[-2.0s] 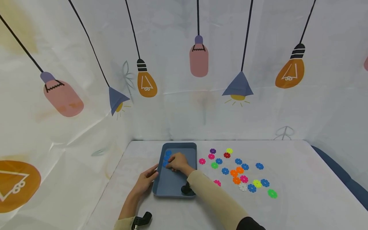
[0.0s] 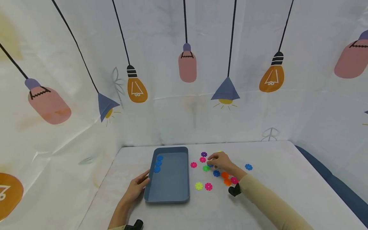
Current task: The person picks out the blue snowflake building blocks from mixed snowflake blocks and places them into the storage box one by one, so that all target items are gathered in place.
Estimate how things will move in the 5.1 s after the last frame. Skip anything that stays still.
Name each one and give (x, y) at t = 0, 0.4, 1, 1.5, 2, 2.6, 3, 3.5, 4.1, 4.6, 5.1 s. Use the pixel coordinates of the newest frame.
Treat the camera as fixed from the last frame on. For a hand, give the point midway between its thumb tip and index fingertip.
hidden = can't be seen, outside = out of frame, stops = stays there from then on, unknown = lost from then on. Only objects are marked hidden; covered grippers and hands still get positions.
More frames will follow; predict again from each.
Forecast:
blue snowflake block: (210, 165) (210, 165) (210, 165) (210, 164) (209, 163) (204, 160) (199, 162) (190, 166) (181, 168) (174, 170) (168, 171)
right hand: (209, 163) (213, 166) (211, 166) (211, 166) (210, 165) (205, 164) (200, 166) (191, 169) (181, 170) (174, 173) (168, 175)

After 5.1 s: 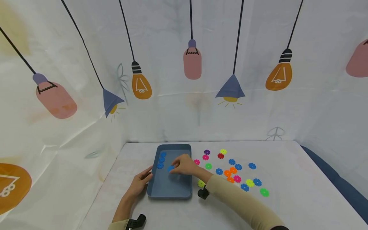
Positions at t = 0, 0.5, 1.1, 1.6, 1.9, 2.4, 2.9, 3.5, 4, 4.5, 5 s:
blue snowflake block: (171, 168) (166, 169) (164, 166) (164, 164) (163, 164) (159, 165) (160, 165) (160, 168) (160, 170) stops
right hand: (170, 171) (166, 172) (164, 168) (164, 167) (163, 167) (159, 168) (159, 169) (159, 171) (159, 172) stops

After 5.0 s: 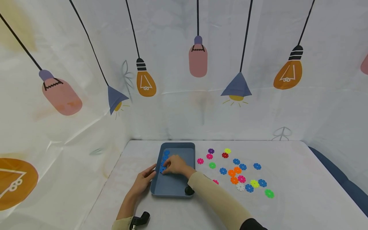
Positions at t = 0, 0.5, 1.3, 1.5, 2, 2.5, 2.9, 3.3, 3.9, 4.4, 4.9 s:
right hand: (162, 172) (162, 173) (163, 173) (163, 173) (163, 173) (166, 167) (170, 163) (176, 160) (193, 162) (212, 165) (221, 170)

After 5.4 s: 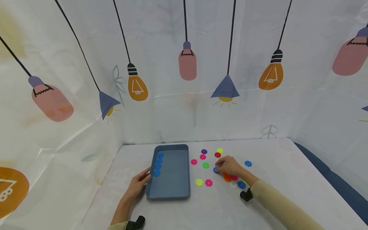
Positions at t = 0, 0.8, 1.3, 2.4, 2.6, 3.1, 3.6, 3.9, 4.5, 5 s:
blue snowflake block: (216, 170) (217, 170) (215, 169) (197, 166) (194, 166) (185, 165) (175, 167) (169, 169) (163, 168) (162, 169)
right hand: (217, 171) (218, 173) (217, 171) (198, 165) (195, 164) (185, 165) (174, 166) (169, 167) (163, 168) (163, 169)

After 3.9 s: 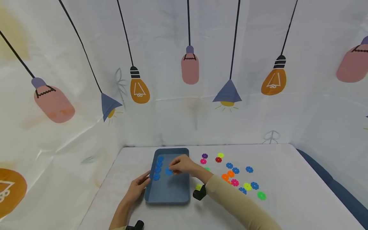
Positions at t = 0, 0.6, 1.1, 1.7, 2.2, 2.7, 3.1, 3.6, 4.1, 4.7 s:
blue snowflake block: (168, 172) (163, 171) (162, 172) (157, 175) (157, 180) (156, 182) stops
right hand: (168, 171) (163, 171) (162, 171) (158, 174) (157, 178) (157, 180) stops

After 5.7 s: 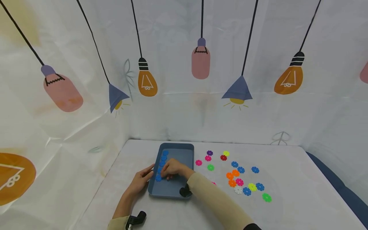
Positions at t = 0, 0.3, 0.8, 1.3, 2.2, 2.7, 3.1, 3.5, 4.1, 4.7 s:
right hand: (160, 178) (161, 180) (161, 180) (161, 179) (172, 172) (193, 170) (208, 165) (225, 164) (241, 164) (246, 168)

